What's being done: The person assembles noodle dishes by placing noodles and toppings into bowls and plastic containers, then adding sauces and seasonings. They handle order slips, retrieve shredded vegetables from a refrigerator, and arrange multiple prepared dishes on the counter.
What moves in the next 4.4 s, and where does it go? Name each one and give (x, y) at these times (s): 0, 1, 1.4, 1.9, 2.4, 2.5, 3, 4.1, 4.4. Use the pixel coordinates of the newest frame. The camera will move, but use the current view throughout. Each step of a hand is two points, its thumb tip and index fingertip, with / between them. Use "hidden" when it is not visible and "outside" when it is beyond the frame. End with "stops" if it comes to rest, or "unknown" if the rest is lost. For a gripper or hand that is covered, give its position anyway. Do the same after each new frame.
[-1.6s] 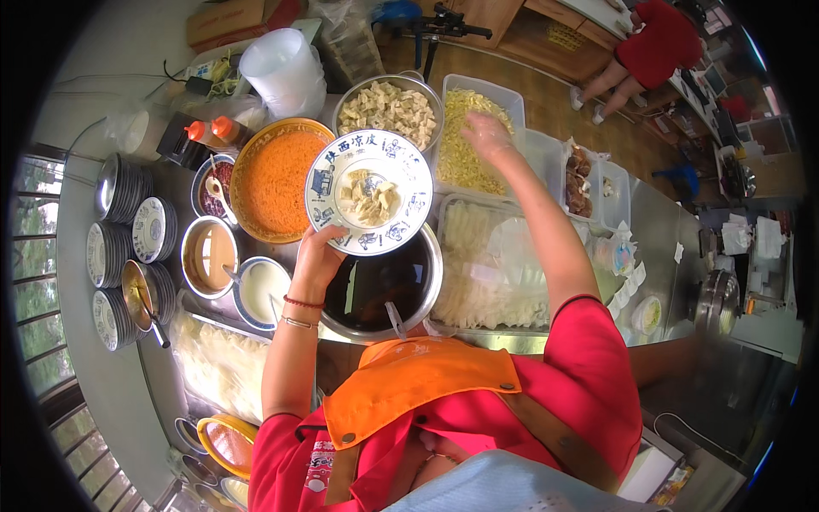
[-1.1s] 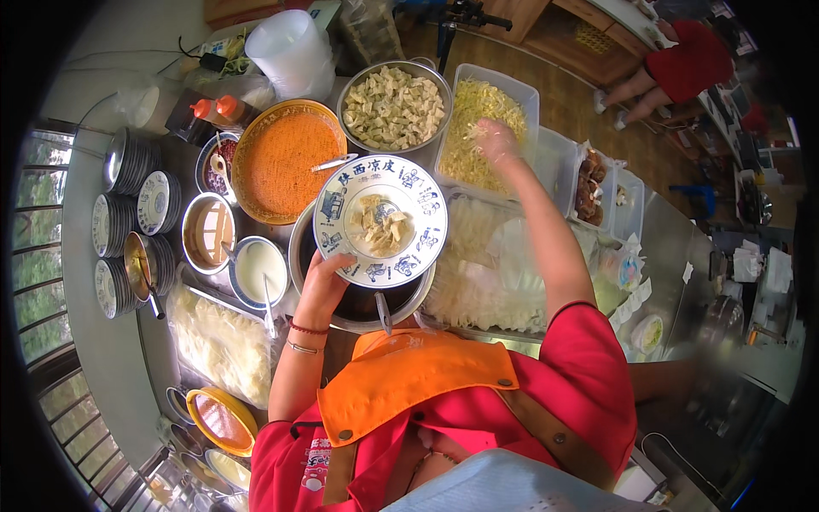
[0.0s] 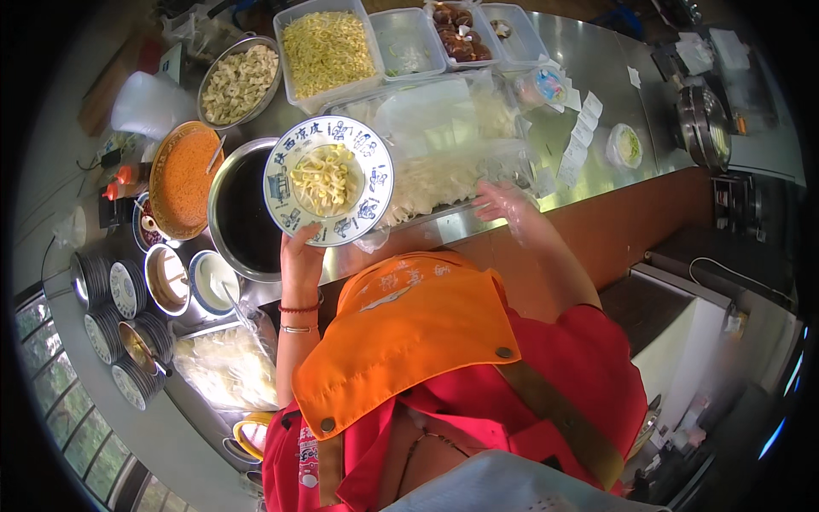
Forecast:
blue-and-white patterned bowl: (329, 180) (361, 203) (378, 198) (399, 183) (434, 168) (433, 170) (438, 180) (374, 197) (391, 192)
large handful of white noodles: hidden hidden hidden (519, 151) (432, 153) (425, 161) (427, 176) (372, 192) (391, 187)
left hand: (316, 227)/(309, 199) (342, 247)/(337, 216) (356, 239)/(354, 209) (377, 220)/(376, 190) (410, 203)/(413, 176) (408, 203)/(412, 177) (408, 212)/(413, 184) (351, 242)/(349, 206) (363, 232)/(362, 196)
right hand: (481, 180)/(478, 190) (461, 179)/(470, 172) (493, 174)/(485, 161) (521, 168)/(525, 126) (440, 178)/(447, 136) (442, 190)/(443, 144) (446, 186)/(440, 168) (474, 175)/(475, 172) (515, 168)/(514, 153)

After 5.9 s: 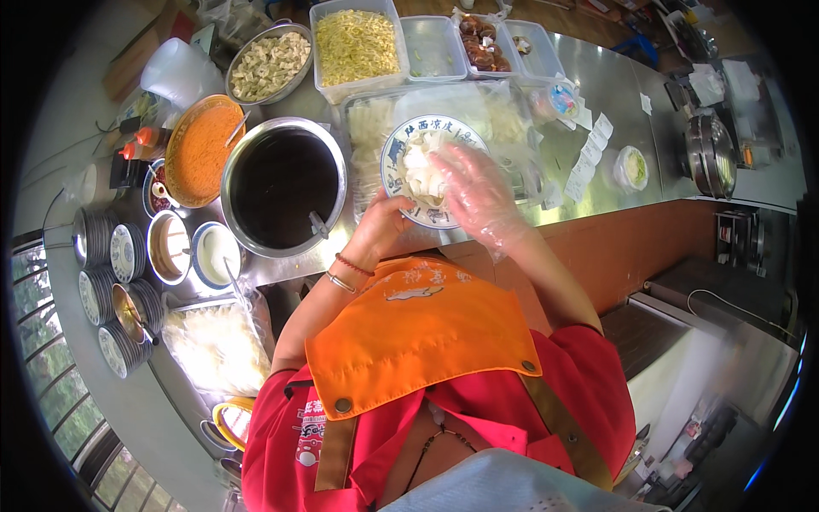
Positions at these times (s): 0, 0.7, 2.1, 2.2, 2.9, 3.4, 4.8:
blue-and-white patterned bowl: (435, 172) (380, 211) (273, 264) (275, 262) (273, 241) (269, 243) (238, 311)
large handful of white noodles: (425, 173) (378, 211) (272, 261) (273, 259) (270, 240) (268, 241) (236, 309)
metal dark-sauce ladle: (317, 224) hidden (317, 165) (318, 159) (259, 219) (292, 176) (280, 207)
left hand: (410, 201)/(416, 175) (359, 260)/(360, 226) (277, 308)/(266, 283) (278, 306)/(267, 281) (276, 285)/(267, 258) (273, 289)/(263, 260) (258, 349)/(242, 330)
right hand: (453, 187)/(439, 159) (441, 131)/(434, 124) (337, 150)/(331, 151) (344, 139)/(339, 142) (302, 194)/(298, 191) (318, 184)/(309, 169) (318, 206)/(297, 211)

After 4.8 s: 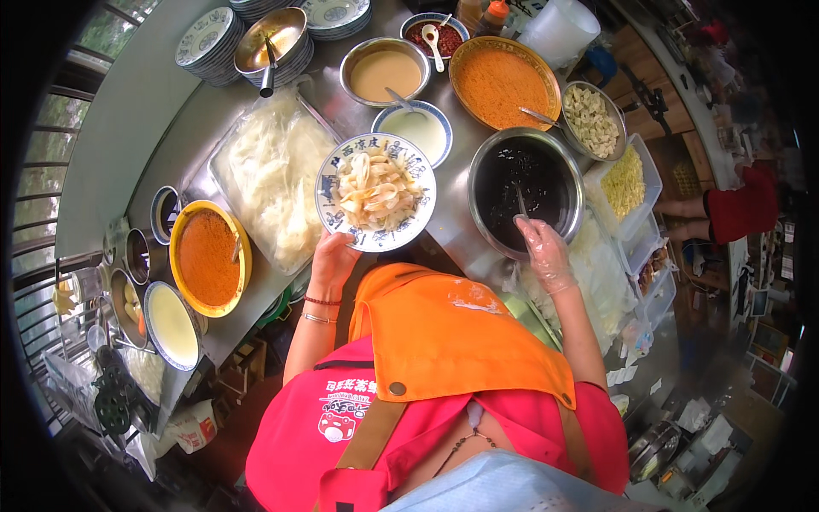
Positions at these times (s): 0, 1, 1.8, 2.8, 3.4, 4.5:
blue-and-white patterned bowl: (376, 192) (332, 176) (362, 161) (339, 155) (341, 130) (324, 137)
large handful of white noodles: (376, 188) (332, 173) (362, 159) (339, 153) (341, 126) (325, 135)
metal dark-sauce ladle: (521, 205) (515, 240) stops
metal white-sauce ladle: hidden (431, 139) (425, 149) (392, 162) stops
metal sesame-paste spoon: (398, 97) (398, 97) (398, 97) (390, 71) (410, 77) (397, 94)
left hand: (350, 237)/(350, 204) (307, 216)/(310, 189) (334, 194)/(340, 169) (313, 192)/(318, 168) (318, 163)/(323, 140) (301, 177)/(306, 152)
right hand: (531, 237)/(522, 221) (454, 152)/(445, 153) (432, 179)/(426, 169) (400, 80)/(397, 74) (435, 71)/(425, 70) (412, 101)/(411, 98)

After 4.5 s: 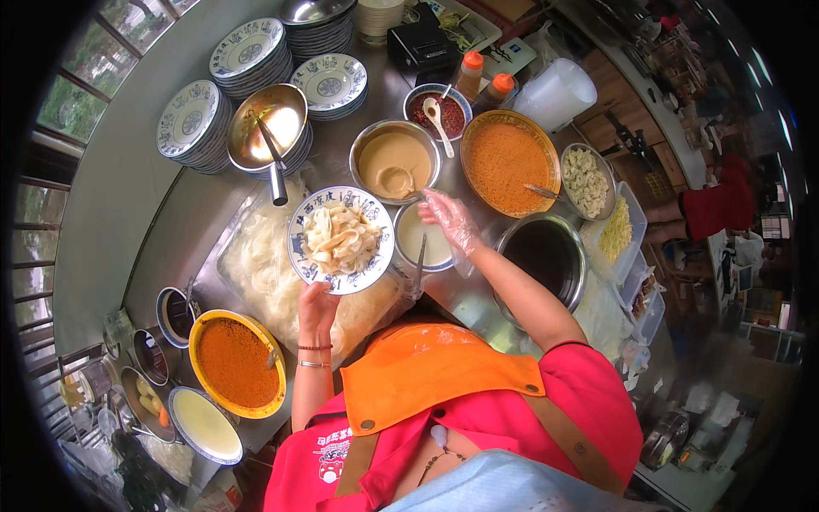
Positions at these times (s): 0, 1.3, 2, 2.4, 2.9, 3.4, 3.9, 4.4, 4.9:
blue-and-white patterned bowl: (340, 239) (381, 190) (397, 187) (428, 149) (401, 190) (403, 211) (503, 262) (574, 323) (566, 335)
large handful of white noodles: (340, 237) (380, 188) (396, 183) (427, 147) (401, 187) (403, 209) (504, 260) (575, 321) (567, 334)
metal sesame-paste spoon: (411, 191) (445, 185) (445, 185) (445, 185) (445, 185) (445, 185) hidden hidden hidden
orange-capped squeeze bottle: (468, 74) (458, 79) (477, 83) (490, 76) (473, 65) (479, 79) stops
left hand: (326, 286)/(322, 255) (363, 238)/(360, 214) (377, 229)/(377, 203) (399, 196)/(403, 168) (370, 241)/(372, 212) (368, 257)/(370, 222) (462, 294)/(465, 257) (547, 355)/(547, 321) (538, 365)/(539, 332)
right hand: (430, 201)/(424, 191) (442, 93)/(429, 79) (452, 111)/(428, 100) (475, 75)/(488, 44) (462, 55)/(482, 44) (534, 129)/(543, 125) (632, 319)/(629, 318) (606, 278)/(598, 279) (613, 275)/(606, 276)

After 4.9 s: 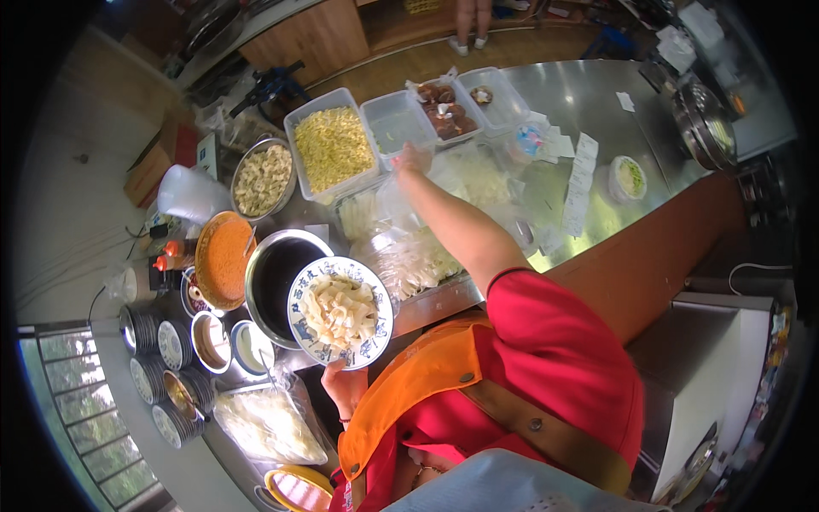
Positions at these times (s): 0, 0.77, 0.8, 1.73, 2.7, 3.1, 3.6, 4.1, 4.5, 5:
blue-and-white patterned bowl: (340, 312) (461, 246) (480, 242) (600, 122) (647, 166) (647, 166) hidden hidden hidden hidden
large handful of white noodles: (339, 311) (459, 248) (478, 244) (600, 122) (647, 166) (647, 166) hidden hidden hidden hidden
clear plastic cucumber container: (398, 125) (618, 258) (626, 269) (702, 341) (669, 416) (673, 452) (618, 508) outside (634, 495) (631, 457)
stainless steel refrigerator door: hidden hidden hidden (641, 415) (641, 415) (641, 415) (641, 415) (648, 431) (628, 429) (628, 429)
left hand: (342, 363)/(333, 329) (419, 289)/(421, 251) (436, 280)/(438, 242) (571, 132)/(573, 127) (661, 240)/(663, 234) (656, 427)/(651, 424) (641, 452)/(649, 445) (641, 455)/(647, 450) (586, 446)/(582, 442) (612, 455)/(618, 449)
right hand: (404, 141)/(408, 146) (619, 291)/(624, 277) (627, 302)/(631, 287) (677, 377)/(679, 374) (637, 434)/(634, 435) (642, 460)/(640, 460) outside outside (625, 506)/(625, 505) (633, 467)/(634, 462)

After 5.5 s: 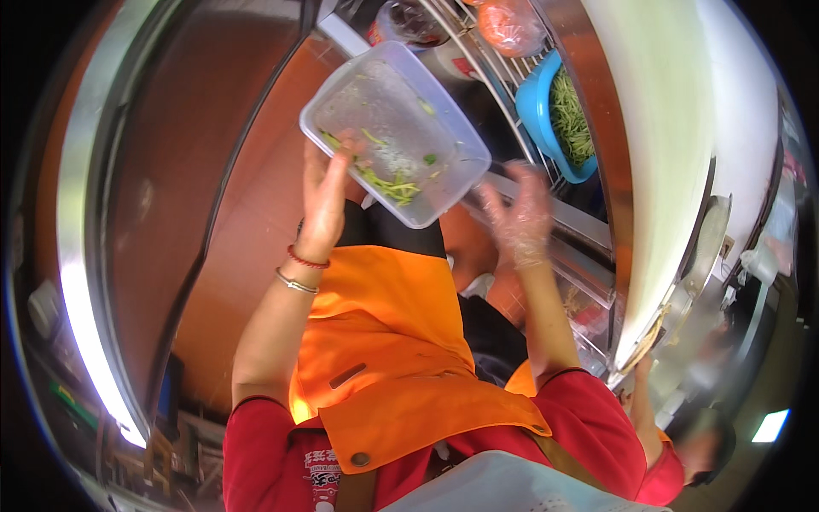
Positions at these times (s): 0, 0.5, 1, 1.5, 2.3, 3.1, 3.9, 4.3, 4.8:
clear plastic cucumber container: (395, 133) (449, 149) (464, 157) (464, 120) (474, 66) (473, 82) (463, 72) (443, 64) (447, 71)
blue plastic basket of shredded cucumber: (561, 118) (565, 123) (575, 178) stops
handful of shredded cucumber: hidden hidden hidden hidden (465, 74) (462, 87) (460, 79) (437, 86) (438, 91)
handful of shredded cucumber: hidden hidden hidden hidden hidden hidden (523, 28) (444, 49) (448, 61)
left hand: (349, 144)/(336, 125) (408, 126)/(411, 113) (445, 128)/(429, 109) (455, 88)/(432, 57) (457, 21)/(449, 16) (456, 34)/(454, 33) (436, 30)/(429, 24) (411, 28)/(409, 21) (412, 29)/(419, 30)
right hand: (495, 181)/(512, 169) (539, 161)/(554, 162) (542, 136)/(583, 110) (616, 122)/(639, 125) (454, 57)/(493, 22) (549, 94)/(585, 81) (510, 42)/(531, 43) (443, 57)/(489, 24) (552, 120)/(582, 98)

